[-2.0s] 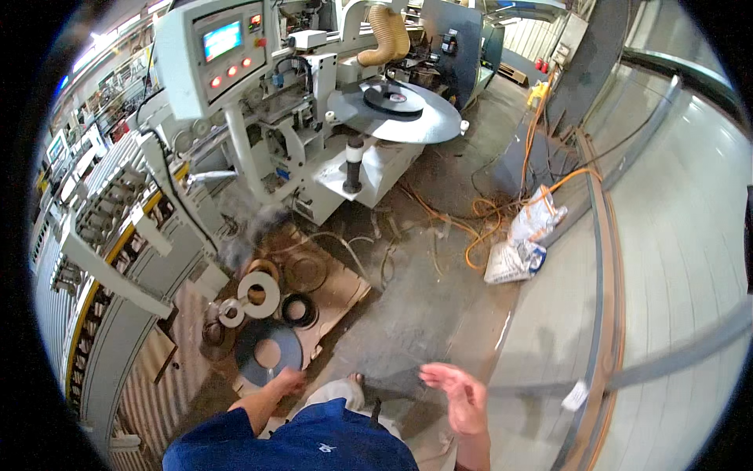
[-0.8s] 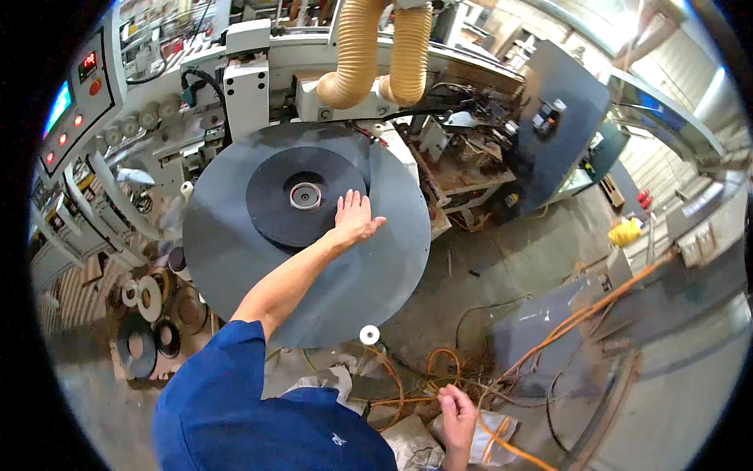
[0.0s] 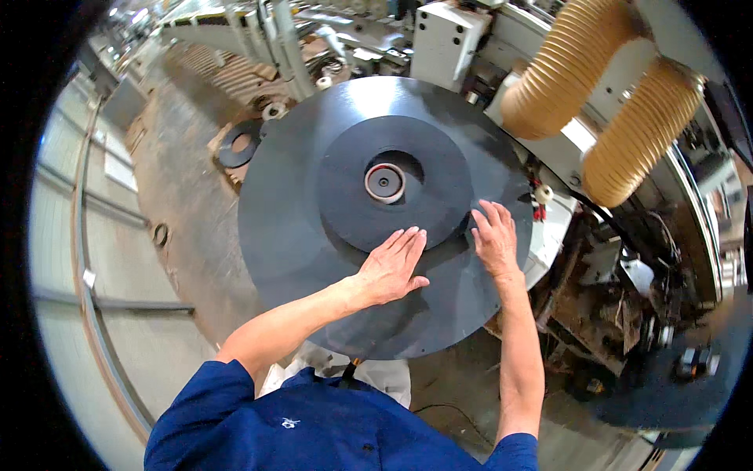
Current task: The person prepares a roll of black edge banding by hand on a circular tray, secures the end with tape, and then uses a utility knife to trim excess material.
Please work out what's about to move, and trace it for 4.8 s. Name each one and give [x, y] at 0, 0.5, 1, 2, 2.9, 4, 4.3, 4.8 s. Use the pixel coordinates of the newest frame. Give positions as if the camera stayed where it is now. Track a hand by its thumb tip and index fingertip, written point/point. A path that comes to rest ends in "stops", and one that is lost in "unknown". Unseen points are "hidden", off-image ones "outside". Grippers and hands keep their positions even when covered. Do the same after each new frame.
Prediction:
black edge banding roll: [395, 183] [406, 178] [382, 163] [392, 180] [389, 164] [370, 178] [385, 177] [371, 174]
left hand: [425, 284]/[423, 235] [374, 245]/[342, 216] [333, 203]/[317, 178] [420, 143]/[402, 127] [479, 192]/[456, 159] [323, 253]/[330, 234] [403, 253]/[397, 216] [443, 286]/[436, 230]
right hand: [476, 231]/[476, 211] [456, 187]/[467, 163] [432, 206]/[451, 190] [383, 268]/[381, 246] [489, 223]/[488, 199] [469, 226]/[464, 218] [475, 227]/[470, 219] [484, 224]/[477, 215]

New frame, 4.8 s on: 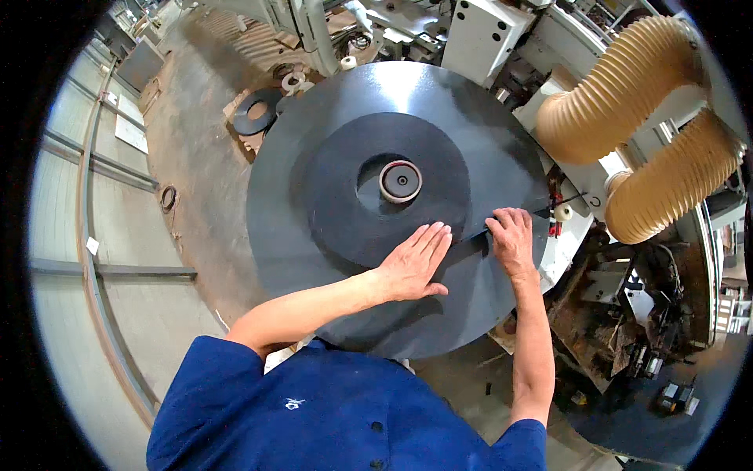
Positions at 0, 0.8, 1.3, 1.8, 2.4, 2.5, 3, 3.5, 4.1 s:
black edge banding roll: [388, 188] [394, 177] [395, 175] [405, 176] [404, 175] [404, 175] [408, 175] [412, 186] [409, 182]
left hand: [447, 291]/[447, 234] [317, 220]/[325, 184] [349, 242]/[365, 227] [319, 193]/[337, 176] [379, 255]/[395, 229] [383, 256]/[399, 229] [364, 245]/[389, 215] [333, 230]/[368, 211] [342, 234]/[372, 217]
right hand: [495, 231]/[490, 222] [429, 251]/[426, 231] [420, 256]/[420, 235] [342, 235]/[348, 226] [436, 252]/[441, 208] [437, 250]/[439, 201] [417, 249]/[418, 199] [381, 261]/[407, 212] [381, 258]/[406, 208]

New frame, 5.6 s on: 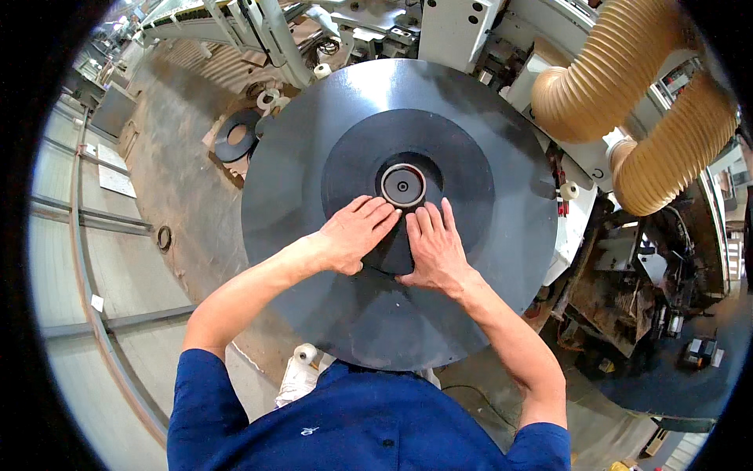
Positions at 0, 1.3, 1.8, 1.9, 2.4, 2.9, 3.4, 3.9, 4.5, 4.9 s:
black edge banding roll: [408, 188] [494, 264] [470, 274] stops
clear packing tape roll: hidden hidden hidden hidden hidden [521, 306] [483, 397] [437, 419] [430, 439] [428, 438]
left hand: [358, 258]/[396, 215] [432, 333]/[483, 281] [429, 356]/[461, 306] [429, 355]/[460, 305] [423, 359]/[452, 311] [433, 395]/[420, 367] [474, 424]/[473, 407] [450, 434]/[441, 423] [435, 457]/[424, 435] [408, 438]/[417, 411]
right hand: [403, 278]/[413, 214] [480, 346]/[493, 284] [477, 352]/[473, 304] [474, 354]/[473, 304] [517, 339]/[529, 322] [521, 319]/[527, 316] [513, 381]/[491, 377] [461, 417]/[462, 409] [472, 420]/[469, 422] [465, 428]/[457, 419]

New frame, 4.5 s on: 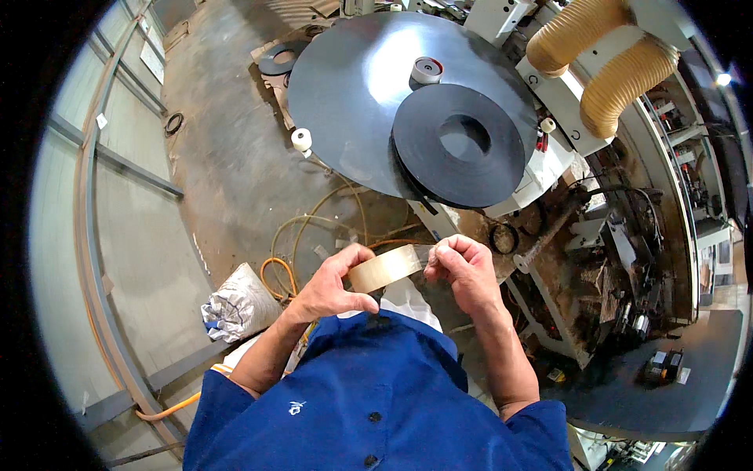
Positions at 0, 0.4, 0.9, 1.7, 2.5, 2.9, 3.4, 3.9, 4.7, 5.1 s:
black edge banding roll: [459, 144] [459, 144] [459, 144] [459, 144] [459, 144] [457, 143] [457, 142] [456, 143] [456, 145] [455, 177]
clear packing tape roll: [384, 268] [381, 267] [398, 249] [402, 188] [408, 209] [404, 216] [404, 221] [409, 217] [409, 222] [421, 271]
left hand: [382, 302]/[376, 271] [362, 248]/[378, 236] [414, 296]/[394, 252] [415, 200]/[397, 199] [420, 212]/[403, 225] [419, 221]/[401, 232] [420, 226]/[407, 232] [422, 223]/[406, 229] [425, 227]/[406, 238] [435, 280]/[421, 283]
right hand: [439, 247]/[435, 254] [429, 256]/[424, 237] [425, 235]/[428, 231] [472, 128]/[470, 136] [455, 161]/[452, 157] [452, 182]/[447, 176] [440, 237]/[449, 168] [433, 235]/[455, 163] [449, 221]/[453, 165] [466, 258]/[460, 199]

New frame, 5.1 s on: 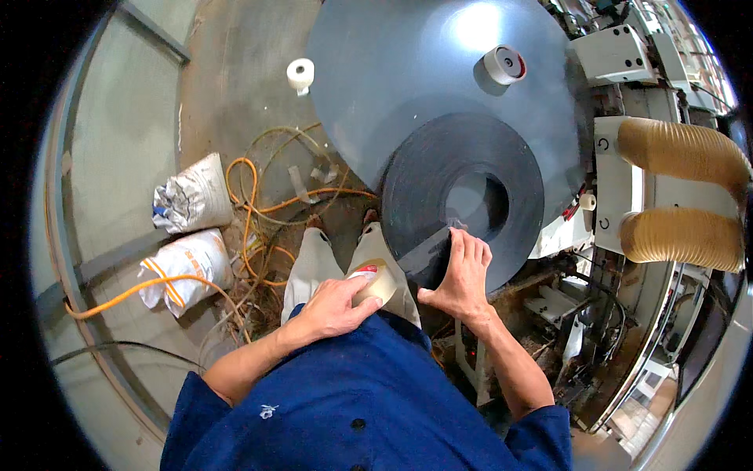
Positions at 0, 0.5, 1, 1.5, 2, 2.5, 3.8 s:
black edge banding roll: [466, 204] [455, 237] [459, 248] [454, 251] stops
clear packing tape roll: [372, 283] [397, 277] [416, 273] [432, 270] [429, 255] [431, 256] [421, 264]
left hand: [381, 303]/[366, 294] [390, 298]/[397, 285] [393, 308]/[404, 296] [416, 268]/[423, 258] [420, 255]/[425, 249] [421, 251]/[427, 253] [437, 264]/[429, 261]
right hand: [426, 288]/[456, 228] [432, 327]/[447, 266] [443, 339]/[452, 281] [438, 342]/[446, 287] [437, 341]/[444, 288] [435, 338]/[442, 285] [429, 335]/[437, 283]

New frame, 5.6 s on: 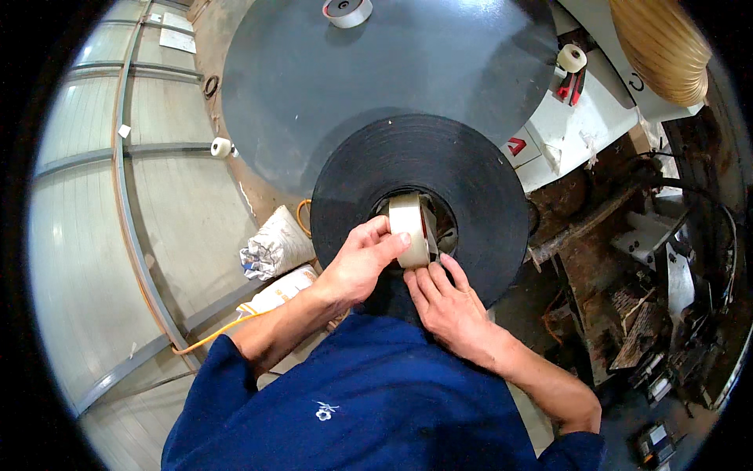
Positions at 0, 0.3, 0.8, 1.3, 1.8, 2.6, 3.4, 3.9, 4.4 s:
black edge banding roll: [419, 218] [419, 216] [421, 217] [420, 219] [417, 216] [410, 188] [389, 141] stops
clear packing tape roll: [408, 230] [407, 228] [414, 226] [400, 234] [386, 292] [380, 271] [356, 251] [380, 280] [390, 244]
left hand: [405, 236]/[416, 223] [403, 230]/[416, 221] [414, 237]/[424, 226] [398, 247]/[410, 224] [368, 303]/[388, 276] [382, 295]/[385, 284] [359, 256]/[362, 256] [382, 285]/[379, 292] [399, 243]/[399, 236]
right hand: [428, 304]/[413, 271] [430, 305]/[412, 268] [436, 310]/[412, 270] [445, 317]/[415, 269] [449, 324]/[418, 272] [441, 293]/[425, 248] [417, 251]/[392, 169] [424, 242]/[398, 172] [426, 241]/[396, 171]

